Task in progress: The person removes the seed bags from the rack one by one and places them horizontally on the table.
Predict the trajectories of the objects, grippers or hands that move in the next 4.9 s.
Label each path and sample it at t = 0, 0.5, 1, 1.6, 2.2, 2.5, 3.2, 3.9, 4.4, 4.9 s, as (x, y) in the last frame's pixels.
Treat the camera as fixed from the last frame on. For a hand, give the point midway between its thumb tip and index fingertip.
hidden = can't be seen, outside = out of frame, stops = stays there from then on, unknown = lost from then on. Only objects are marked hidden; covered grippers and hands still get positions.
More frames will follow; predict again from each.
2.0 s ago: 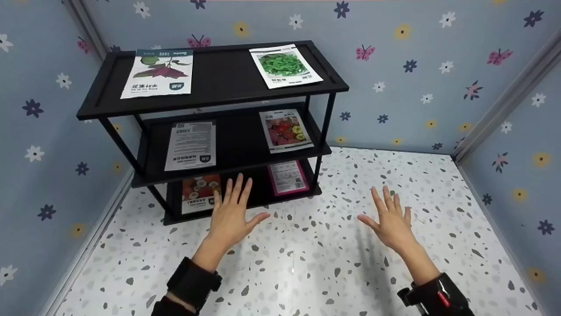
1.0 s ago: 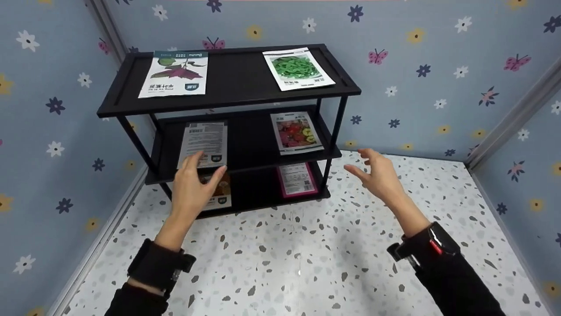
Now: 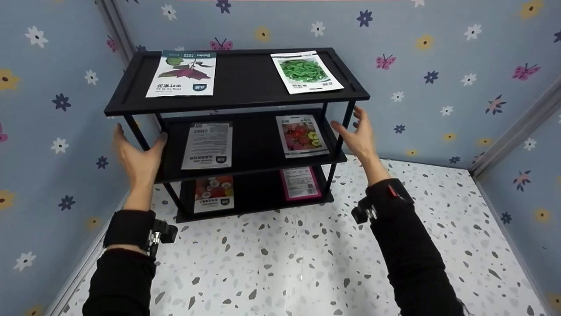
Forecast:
left hand: (134, 124) (140, 126) (139, 131) (139, 132) (137, 131) (135, 131) (135, 131) (152, 165) (184, 175) (175, 118)
right hand: (338, 111) (336, 110) (342, 114) (342, 114) (341, 113) (341, 113) (343, 114) (330, 153) (286, 158) (224, 104)

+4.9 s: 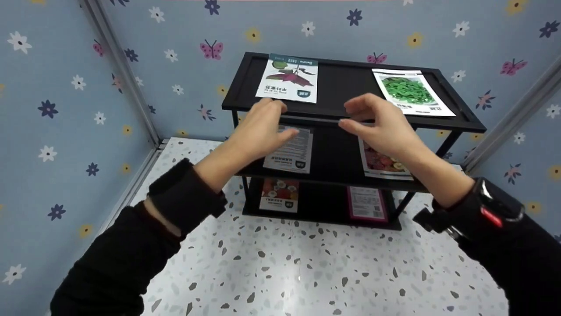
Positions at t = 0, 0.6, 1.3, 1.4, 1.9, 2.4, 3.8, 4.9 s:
seed bag with purple leaf picture: (288, 77) (291, 78) (294, 80) (297, 81) (309, 85) (322, 123) (319, 228) (324, 259)
left hand: (286, 118) (274, 74) (260, 67) (258, 71) (274, 93) (287, 143) (291, 237) (290, 251)
right hand: (336, 111) (310, 77) (316, 80) (317, 85) (332, 94) (347, 143) (336, 241) (348, 237)

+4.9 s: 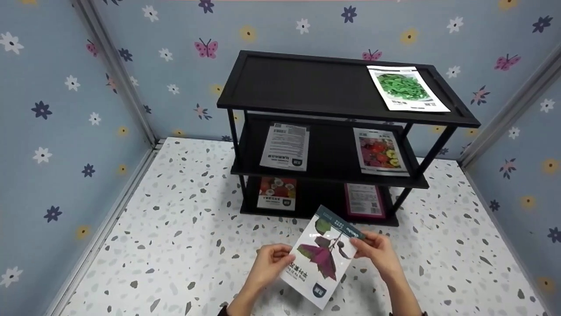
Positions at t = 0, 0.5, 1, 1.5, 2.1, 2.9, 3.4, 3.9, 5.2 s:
seed bag with purple leaf picture: (322, 256) (324, 231) (322, 229) (323, 245) (323, 234) (316, 230) (317, 242) (284, 245) (204, 250)
left hand: (288, 249) (284, 232) (294, 239) (291, 242) (289, 234) (296, 242) (290, 245) (258, 246) (175, 251)
right hand: (345, 233) (352, 229) (349, 233) (350, 234) (349, 232) (343, 239) (336, 249) (303, 252) (218, 257)

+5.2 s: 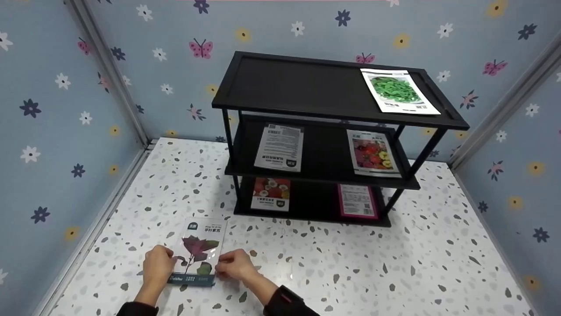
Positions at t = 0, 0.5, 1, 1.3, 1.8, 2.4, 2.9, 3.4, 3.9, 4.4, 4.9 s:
left hand: (167, 252) (162, 252) (194, 241) (225, 226) (288, 206) (347, 146) (381, 88) (388, 81) (383, 74) (371, 87) (361, 95)
right hand: (211, 259) (208, 260) (230, 255) (270, 250) (331, 232) (379, 154) (418, 87) (419, 89) (424, 86) (426, 88) (416, 94)

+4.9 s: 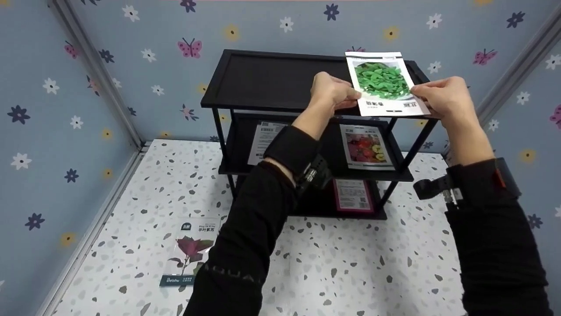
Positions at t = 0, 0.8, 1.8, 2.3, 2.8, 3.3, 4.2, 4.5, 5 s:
seed bag with green leaf picture: (385, 83) (359, 118) (312, 209) (305, 226) (311, 219) (308, 219) (303, 244) (305, 229) (294, 219)
left hand: (350, 89) (318, 132) (279, 215) (274, 231) (282, 236) (290, 243) (271, 250) (269, 234) (288, 236)
right hand: (405, 86) (378, 134) (331, 217) (322, 233) (325, 231) (319, 234) (334, 235) (333, 232) (319, 233)

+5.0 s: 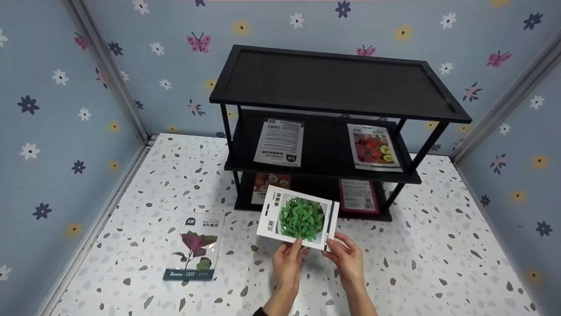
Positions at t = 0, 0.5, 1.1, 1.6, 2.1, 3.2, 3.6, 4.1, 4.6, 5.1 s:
seed bag with green leaf picture: (298, 218) (295, 220) (304, 234) (305, 223) (291, 233) (248, 245) stops
left hand: (292, 234) (289, 234) (287, 241) (280, 243) (262, 249) (219, 257) (220, 259) (229, 244) (247, 191) (268, 152)
right hand: (323, 232) (319, 235) (333, 239) (327, 239) (307, 254) (262, 264) (261, 264) (268, 259) (291, 206) (297, 146)

